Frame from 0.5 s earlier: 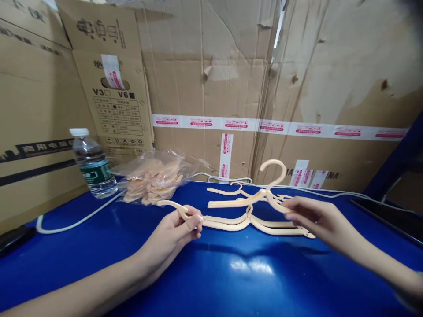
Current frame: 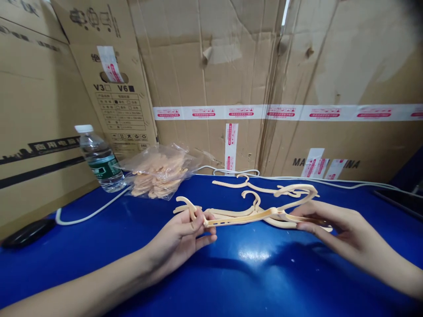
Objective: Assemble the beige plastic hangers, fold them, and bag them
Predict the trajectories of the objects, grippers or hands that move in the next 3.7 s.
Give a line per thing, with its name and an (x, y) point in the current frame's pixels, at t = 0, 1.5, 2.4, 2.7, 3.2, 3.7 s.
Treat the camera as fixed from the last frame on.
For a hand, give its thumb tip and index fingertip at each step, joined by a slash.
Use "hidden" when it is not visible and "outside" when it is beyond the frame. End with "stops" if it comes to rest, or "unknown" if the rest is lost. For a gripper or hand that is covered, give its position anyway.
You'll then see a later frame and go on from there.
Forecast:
beige folding plastic hanger: (276, 212) (277, 214) (268, 218) (269, 195) (258, 210) (257, 215)
small beige hanger end piece: (192, 210) (190, 208) (182, 207) (180, 213) (186, 226) (189, 215)
left hand: (210, 216)/(206, 219) (211, 222)/(204, 221) (209, 218)/(196, 221) (209, 216)/(199, 219) (233, 285)/(250, 266) (225, 274)/(237, 248)
right hand: (300, 223)/(292, 221) (302, 227)/(297, 221) (300, 242)/(294, 231) (297, 230)/(293, 219) (287, 231)/(288, 235) (291, 227)/(289, 232)

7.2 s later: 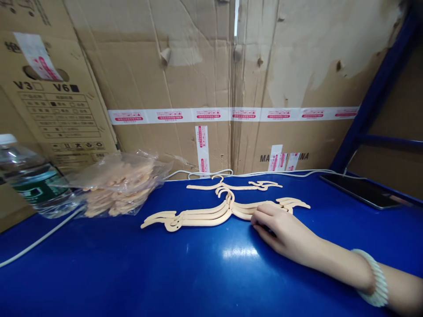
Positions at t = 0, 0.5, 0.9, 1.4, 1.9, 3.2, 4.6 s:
beige folding plastic hanger: (221, 184) (221, 184) (221, 184) (221, 184) (221, 184) (223, 184) (243, 210)
small beige hanger end piece: (262, 183) (262, 183) (261, 182) (254, 178) (247, 181) (189, 229) (158, 215)
right hand: (257, 223)/(255, 230) (259, 221)/(255, 226) (259, 181)/(257, 182) (246, 183)/(246, 178) (243, 183)/(243, 184) (242, 186)/(240, 189) (262, 216)/(253, 213)

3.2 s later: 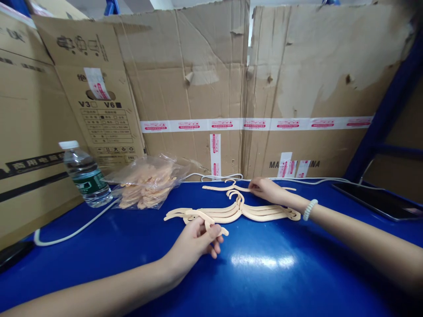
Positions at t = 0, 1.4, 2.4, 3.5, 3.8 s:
beige folding plastic hanger: (241, 211) (241, 211) (241, 211) (239, 210) (234, 196)
beige folding plastic hanger: (235, 187) (253, 208) (246, 196) (239, 215) (234, 201)
beige folding plastic hanger: (240, 207) (240, 207) (240, 207) (239, 205) (234, 192)
beige folding plastic hanger: (239, 203) (239, 203) (239, 203) (238, 201) (233, 189)
small beige hanger end piece: (208, 220) (183, 208) (175, 213) (182, 220) (183, 207)
left hand: (226, 223)/(217, 232) (198, 216)/(195, 218) (195, 215)/(189, 216) (226, 274)/(223, 224) (222, 240)/(218, 208)
right hand: (253, 190)/(250, 192) (270, 215)/(262, 212) (266, 218)/(260, 213) (258, 225)/(253, 205) (247, 208)/(245, 192)

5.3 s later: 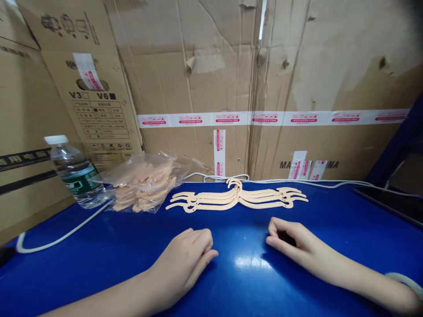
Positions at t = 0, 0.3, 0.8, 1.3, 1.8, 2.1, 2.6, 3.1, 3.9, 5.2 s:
beige folding plastic hanger: (238, 201) (238, 201) (238, 201) (238, 201) (238, 201) (238, 201) (245, 207) (254, 184) (236, 205) (242, 234)
small beige hanger end piece: (185, 206) (185, 206) (185, 206) (185, 206) (185, 206) (185, 206) (188, 208) (192, 202) (199, 230) (199, 216)
left hand: (213, 249)/(205, 260) (209, 251)/(207, 265) (213, 256)/(200, 271) (211, 247)/(202, 262) (212, 253)/(229, 243) (218, 261)/(230, 246) (215, 258)/(227, 250) (206, 219)/(204, 208) (211, 235)/(214, 220) (210, 224)/(199, 205)
right hand: (266, 235)/(279, 246) (267, 241)/(261, 244) (270, 248)/(261, 245) (301, 250)/(284, 225) (276, 237)/(267, 204) (275, 231)/(268, 204) (285, 221)/(286, 227) (292, 213)/(288, 206) (288, 231)/(274, 227) (283, 217)/(273, 212)

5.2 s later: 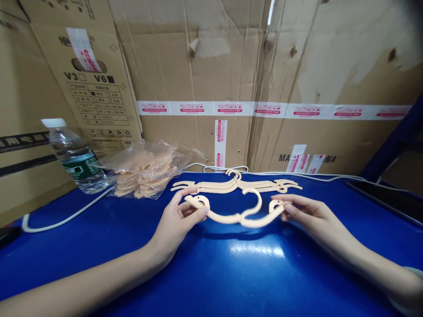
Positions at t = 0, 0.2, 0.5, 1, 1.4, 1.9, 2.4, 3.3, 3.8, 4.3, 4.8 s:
beige folding plastic hanger: (241, 218) (239, 255) (239, 266) (243, 246) (243, 249) (241, 252) (238, 247) (233, 231) stops
small beige hanger end piece: (199, 203) (215, 209) (228, 217) (232, 204) (234, 208) hidden hidden hidden hidden hidden hidden
left hand: (210, 208)/(199, 192) (220, 215)/(205, 193) (225, 225)/(213, 220) (227, 233)/(231, 216) (230, 238)/(234, 213) (222, 254)/(238, 221) (225, 261)/(235, 241) (221, 255)/(230, 230) (218, 252)/(231, 231) (215, 251)/(230, 229) (215, 249)/(229, 224)
right hand: (279, 204)/(270, 200) (271, 212)/(270, 204) (261, 242)/(260, 245) (264, 246)/(245, 219) (267, 256)/(247, 222) (262, 267)/(240, 227) (269, 268)/(244, 244) (267, 273)/(244, 234) (267, 261)/(248, 228) (274, 215)/(268, 188) (273, 213)/(268, 192)

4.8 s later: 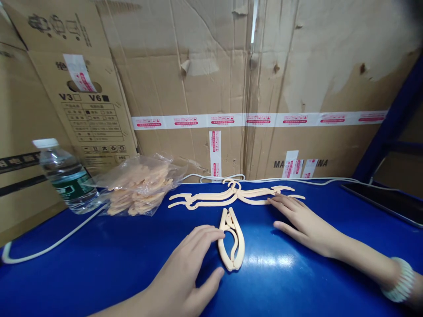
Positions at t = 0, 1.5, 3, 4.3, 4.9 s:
beige folding plastic hanger: (237, 195) (251, 181) (237, 214) (242, 279) (249, 281)
small beige hanger end piece: (187, 203) (195, 198) (197, 235) hidden hidden
left hand: (214, 268)/(227, 239) (196, 223)/(192, 205) (214, 237)/(214, 232) (226, 253)/(223, 245) (232, 273)/(241, 244)
right hand: (273, 222)/(266, 201) (288, 206)/(292, 208) (302, 226)/(278, 219) (270, 280)/(246, 252) (275, 277)/(253, 254)

